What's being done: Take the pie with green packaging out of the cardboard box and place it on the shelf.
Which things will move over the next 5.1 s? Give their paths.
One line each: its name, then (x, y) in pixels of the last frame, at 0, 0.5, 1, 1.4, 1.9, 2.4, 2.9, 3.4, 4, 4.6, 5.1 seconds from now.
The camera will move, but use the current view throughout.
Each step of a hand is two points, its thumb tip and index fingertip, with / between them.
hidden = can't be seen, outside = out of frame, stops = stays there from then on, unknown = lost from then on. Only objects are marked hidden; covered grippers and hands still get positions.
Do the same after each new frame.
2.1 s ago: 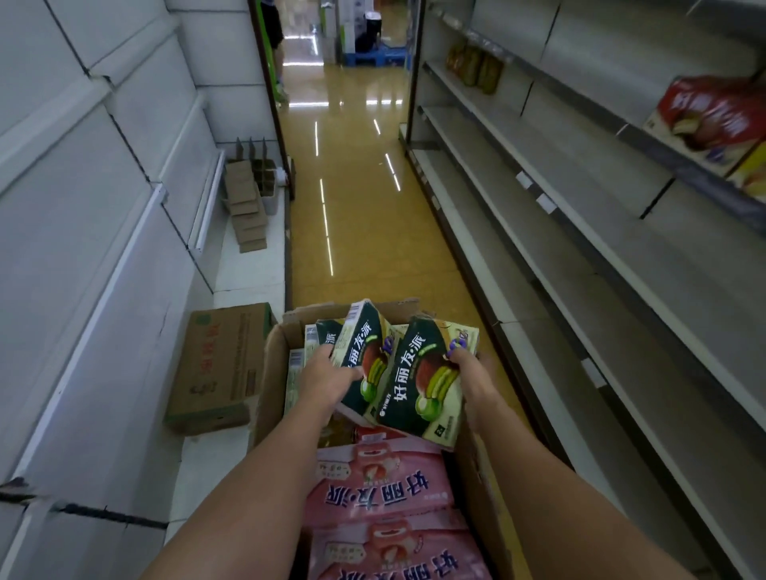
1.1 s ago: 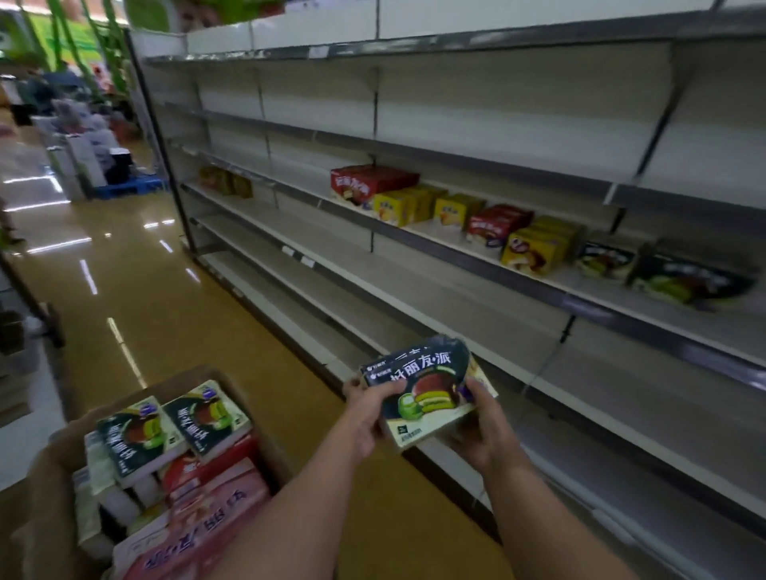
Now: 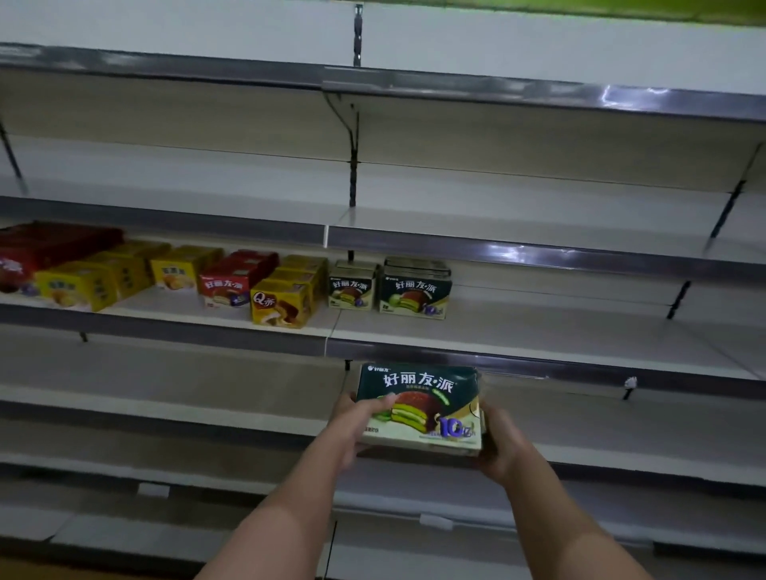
green pie box: (443, 371) (474, 339) (456, 329) (431, 314) (415, 314) (415, 309) stops
green pie box: (419, 408) (409, 317) (408, 300) (402, 292) (416, 288) stops
left hand: (405, 397)/(375, 398) (368, 302)/(363, 316) (383, 294)/(377, 295) (381, 283)/(381, 296) (404, 321)/(385, 300) (392, 327)/(376, 293) (391, 312)/(382, 306) (365, 318)/(355, 314) (278, 475)/(263, 473) outside unknown
right hand: (475, 394)/(446, 409) (508, 334)/(500, 344) (492, 323)/(483, 323) (468, 309)/(465, 311) (438, 325)/(443, 299) (438, 318)/(443, 306) (432, 320)/(441, 309) (439, 328)/(440, 326) (374, 416)/(373, 405) outside outside

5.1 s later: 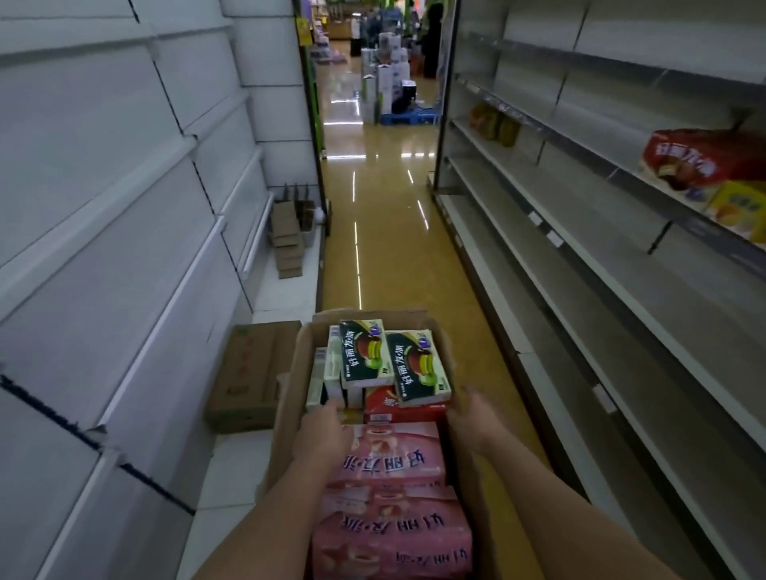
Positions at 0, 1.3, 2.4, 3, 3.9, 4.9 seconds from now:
green pie box: (364, 352) (351, 372) (395, 395) (561, 373) outside outside
green pie box: (416, 366) (409, 373) (444, 382) (565, 424) outside outside
left hand: (351, 422)/(344, 407) (371, 367)/(327, 352) (407, 353)/(413, 367) (536, 423)/(503, 376) outside outside
right hand: (449, 414)/(459, 393) (407, 366)/(435, 353) (481, 354)/(478, 363) (626, 445)/(608, 450) unknown

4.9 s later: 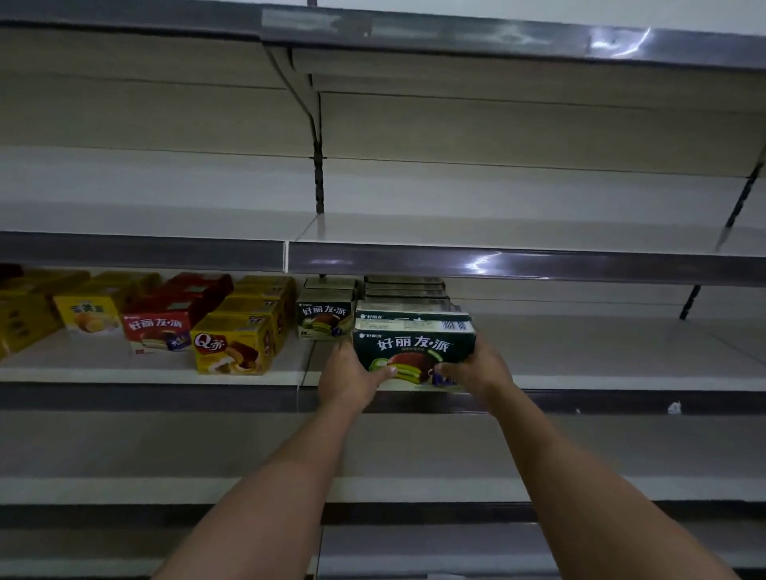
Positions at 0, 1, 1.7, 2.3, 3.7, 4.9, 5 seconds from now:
green pie box: (410, 312) (439, 323) (531, 310) (497, 288) hidden hidden hidden
green pie box: (414, 355) (443, 361) (543, 342) (503, 314) (516, 305) hidden hidden
left hand: (395, 367)/(360, 343) (419, 366)/(381, 338) (512, 342)/(479, 336) (483, 317)/(452, 302) (507, 357)/(499, 341) unknown
right hand: (435, 373)/(451, 336) (471, 379)/(472, 352) (562, 348)/(563, 333) (519, 318)/(522, 309) (552, 336)/(547, 334) unknown

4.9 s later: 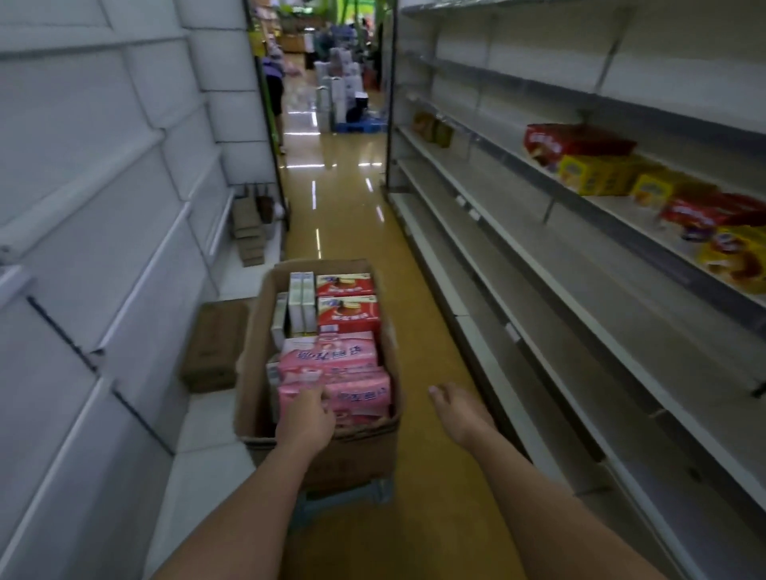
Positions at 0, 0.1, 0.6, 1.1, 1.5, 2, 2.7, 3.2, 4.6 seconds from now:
green pie box: (296, 301) (296, 301) (296, 301) (296, 301) (296, 301) (293, 298) (279, 292) (327, 264) (635, 332)
green pie box: (309, 301) (309, 301) (309, 301) (309, 301) (309, 301) (306, 297) (304, 298) (370, 270) (651, 429)
left hand: (330, 402)/(334, 396) (305, 396)/(309, 395) (297, 335)/(298, 332) (293, 312)/(293, 308) (297, 297)/(283, 290) (305, 292)/(296, 303) (292, 279)/(294, 287) (324, 262)/(327, 261) (601, 274)/(598, 289)
right hand: (428, 384)/(441, 381) (399, 375)/(413, 373) (354, 307)/(361, 312) (334, 290)/(342, 292) (320, 293)/(319, 295) (303, 293)/(305, 297) (296, 282)/(300, 277) (374, 247)/(364, 260) (681, 403)/(683, 416)

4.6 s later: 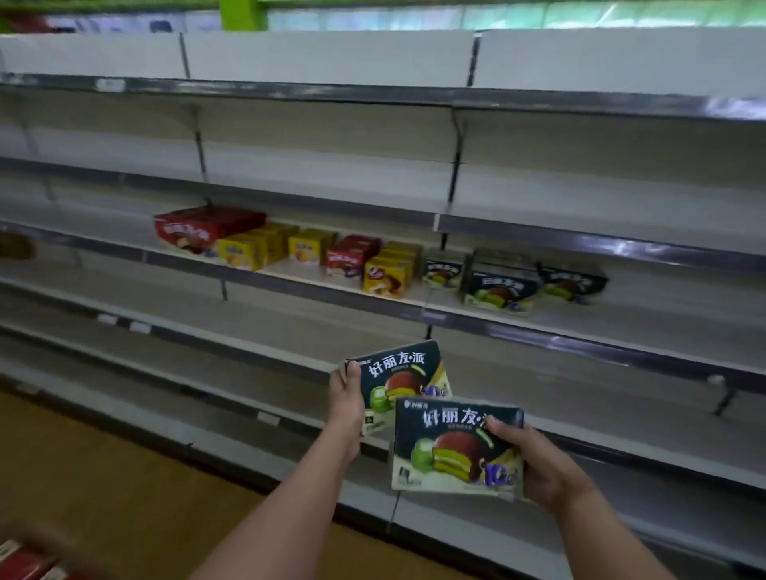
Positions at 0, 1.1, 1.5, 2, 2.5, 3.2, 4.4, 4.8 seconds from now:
green pie box: (397, 383) (620, 309) (608, 277) (583, 291) (582, 284) (576, 274) (599, 274) (599, 274)
green pie box: (457, 448) (614, 347) (599, 310) (581, 316) (580, 306) (573, 295) (591, 293) (591, 293)
left hand: (354, 359)/(354, 367) (596, 321)/(581, 318) (583, 294)/(562, 279) (558, 323)/(541, 301) (559, 313)/(534, 298) (555, 300)/(533, 294) (529, 346)/(521, 343) (444, 440)/(432, 439)
right hand: (476, 429)/(467, 427) (650, 354)/(650, 338) (625, 315)/(635, 294) (601, 336)/(606, 322) (602, 321)/(600, 317) (596, 308)/(602, 304) (601, 339)/(599, 343) (523, 399)/(521, 405)

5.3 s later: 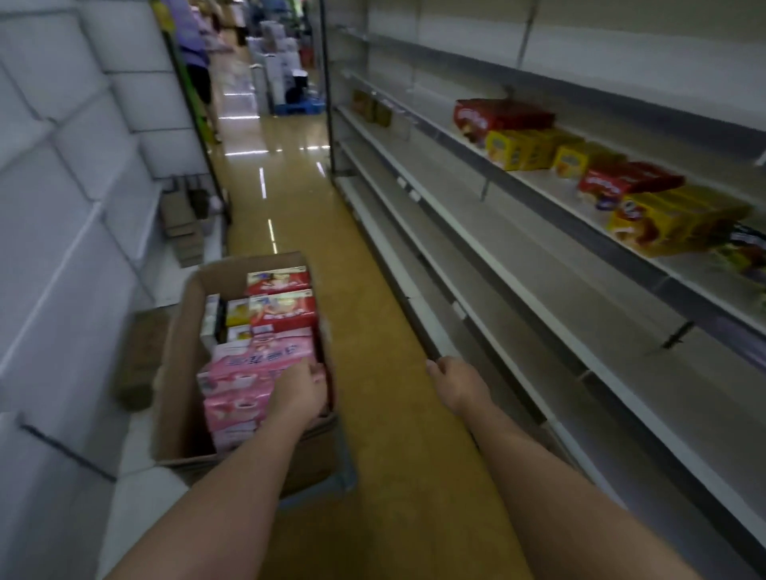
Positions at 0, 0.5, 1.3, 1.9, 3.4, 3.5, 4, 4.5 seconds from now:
green pie box: (212, 321) (212, 321) (212, 321) (224, 312) (267, 277) (275, 270) (324, 278) (428, 304)
left hand: (317, 376)/(316, 373) (211, 363)/(211, 362) (206, 318)/(199, 316) (221, 320)/(205, 315) (243, 251)/(240, 264) (239, 238)/(254, 252) (309, 242)/(311, 257) (416, 279)/(400, 250)
right hand: (427, 358)/(434, 372) (298, 325)/(303, 337) (228, 297)/(237, 301) (212, 305)/(213, 324) (273, 256)/(271, 256) (283, 260)/(279, 258) (344, 248)/(324, 262) (449, 301)/(448, 308)

